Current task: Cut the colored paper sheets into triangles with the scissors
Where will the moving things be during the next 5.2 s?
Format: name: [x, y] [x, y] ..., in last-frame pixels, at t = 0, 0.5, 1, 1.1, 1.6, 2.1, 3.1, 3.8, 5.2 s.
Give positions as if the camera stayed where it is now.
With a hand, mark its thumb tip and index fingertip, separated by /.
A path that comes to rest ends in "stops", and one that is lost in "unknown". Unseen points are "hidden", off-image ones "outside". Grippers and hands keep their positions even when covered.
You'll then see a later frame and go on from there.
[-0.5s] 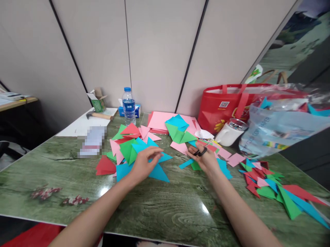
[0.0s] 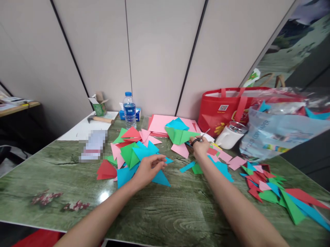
black-handled scissors: [198, 140] [199, 155] [174, 177] [172, 177] [172, 181] stops
large folded green paper: [179, 136] [169, 154] [158, 138] [158, 138] [164, 148] [164, 149] [163, 150] [161, 150] [165, 151]
left hand: [166, 162]/[167, 158] [168, 160]/[160, 166] [157, 149]/[152, 152] [157, 149]/[152, 152] [166, 158]/[163, 161] [166, 159]/[164, 161] [167, 160]/[164, 160] [167, 161]/[163, 160] [166, 157]/[163, 162]
right hand: [192, 133]/[195, 134] [189, 152]/[194, 151] [164, 183]/[165, 176] [162, 184]/[163, 178] [161, 187]/[162, 183] [162, 192]/[162, 182] [161, 191]/[162, 182] [159, 186]/[162, 185] [159, 186]/[164, 184]

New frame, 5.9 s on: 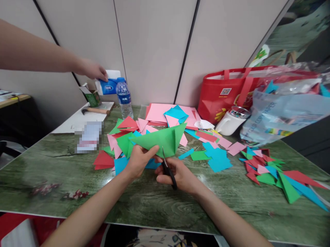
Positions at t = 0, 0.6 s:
left hand: [162, 147]/[160, 152] [160, 147]/[159, 158]

